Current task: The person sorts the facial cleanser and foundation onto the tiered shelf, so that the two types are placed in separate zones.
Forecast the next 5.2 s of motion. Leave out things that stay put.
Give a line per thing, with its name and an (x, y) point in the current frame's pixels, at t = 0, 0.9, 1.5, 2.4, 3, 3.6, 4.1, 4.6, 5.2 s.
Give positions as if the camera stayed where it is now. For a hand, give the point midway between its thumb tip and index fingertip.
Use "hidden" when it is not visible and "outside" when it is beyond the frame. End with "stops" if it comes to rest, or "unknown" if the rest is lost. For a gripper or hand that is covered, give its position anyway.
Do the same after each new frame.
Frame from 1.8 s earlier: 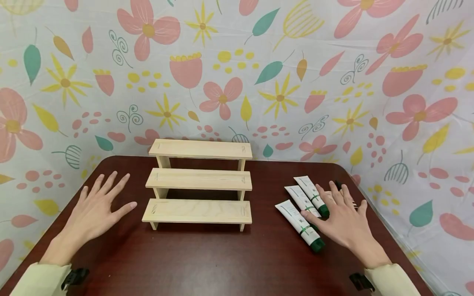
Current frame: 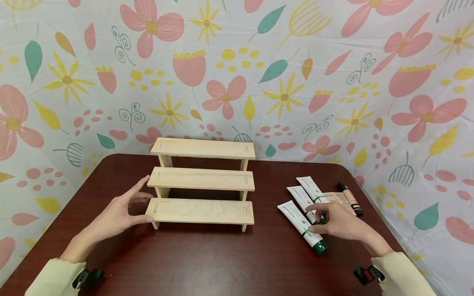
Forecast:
white cleanser tube with green cap: (302, 226) (298, 223) (293, 221) (286, 222) (285, 222) (285, 223) (286, 223) (288, 222) (288, 209)
right hand: (314, 219) (307, 223) (301, 220) (296, 219) (294, 224) (295, 226) (296, 228) (298, 227) (300, 213)

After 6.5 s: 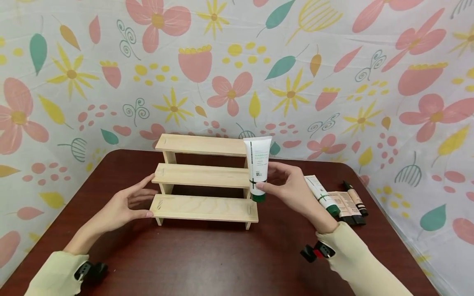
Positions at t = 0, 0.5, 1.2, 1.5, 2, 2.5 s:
white cleanser tube with green cap: (258, 169) (236, 153) (205, 128) (195, 120) (185, 117) (180, 116)
right hand: (265, 176) (243, 160) (213, 134) (204, 128) (195, 123) (189, 122)

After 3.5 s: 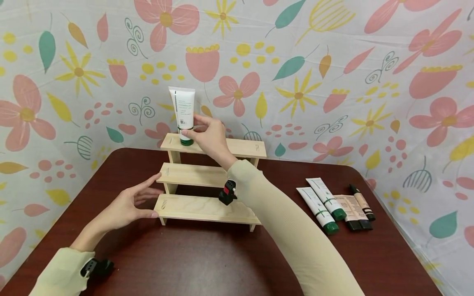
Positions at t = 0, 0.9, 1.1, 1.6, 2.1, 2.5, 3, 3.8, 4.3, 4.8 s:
white cleanser tube with green cap: (317, 210) (317, 210) (317, 210) (317, 210) (317, 210) (317, 210) (317, 210) (328, 211) (324, 214) (314, 214)
right hand: (194, 122) (209, 127) (219, 129) (266, 146) (308, 175) (327, 192) (333, 201) (326, 205) (321, 207) (312, 209)

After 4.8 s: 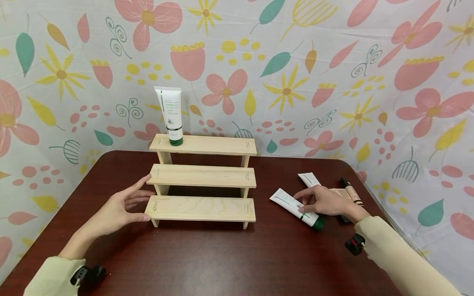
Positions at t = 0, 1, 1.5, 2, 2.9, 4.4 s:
white cleanser tube with green cap: (296, 208) (285, 208) (287, 211) (284, 210) (285, 211) (289, 200)
right hand: (304, 204) (299, 207) (300, 207) (298, 210) (298, 213) (298, 203)

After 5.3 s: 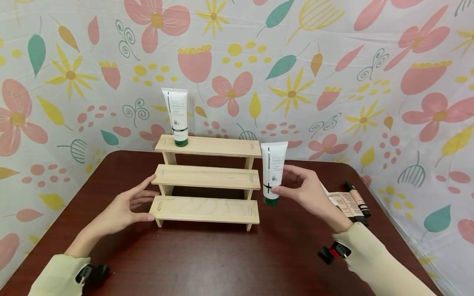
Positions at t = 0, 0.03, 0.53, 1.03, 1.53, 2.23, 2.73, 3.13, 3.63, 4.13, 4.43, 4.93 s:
white cleanser tube with green cap: (273, 173) (271, 171) (252, 149) (232, 127) (214, 116) (207, 117) stops
right hand: (280, 178) (278, 177) (258, 155) (237, 134) (221, 123) (215, 123) (216, 123) (217, 124) (217, 124) (218, 125) (226, 130) (251, 150)

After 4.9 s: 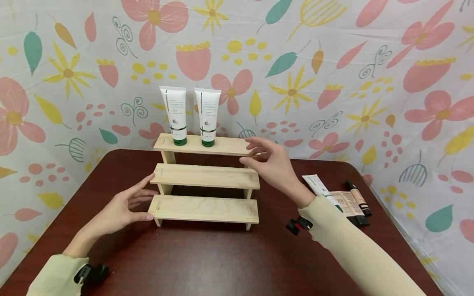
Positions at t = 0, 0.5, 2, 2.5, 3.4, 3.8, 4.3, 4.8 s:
white cleanser tube with green cap: (321, 192) (321, 192) (321, 192) (322, 196) (312, 199) (302, 204) stops
right hand: (251, 149) (280, 163) (333, 192) (332, 193) (321, 196) (311, 201) (311, 199) (308, 202)

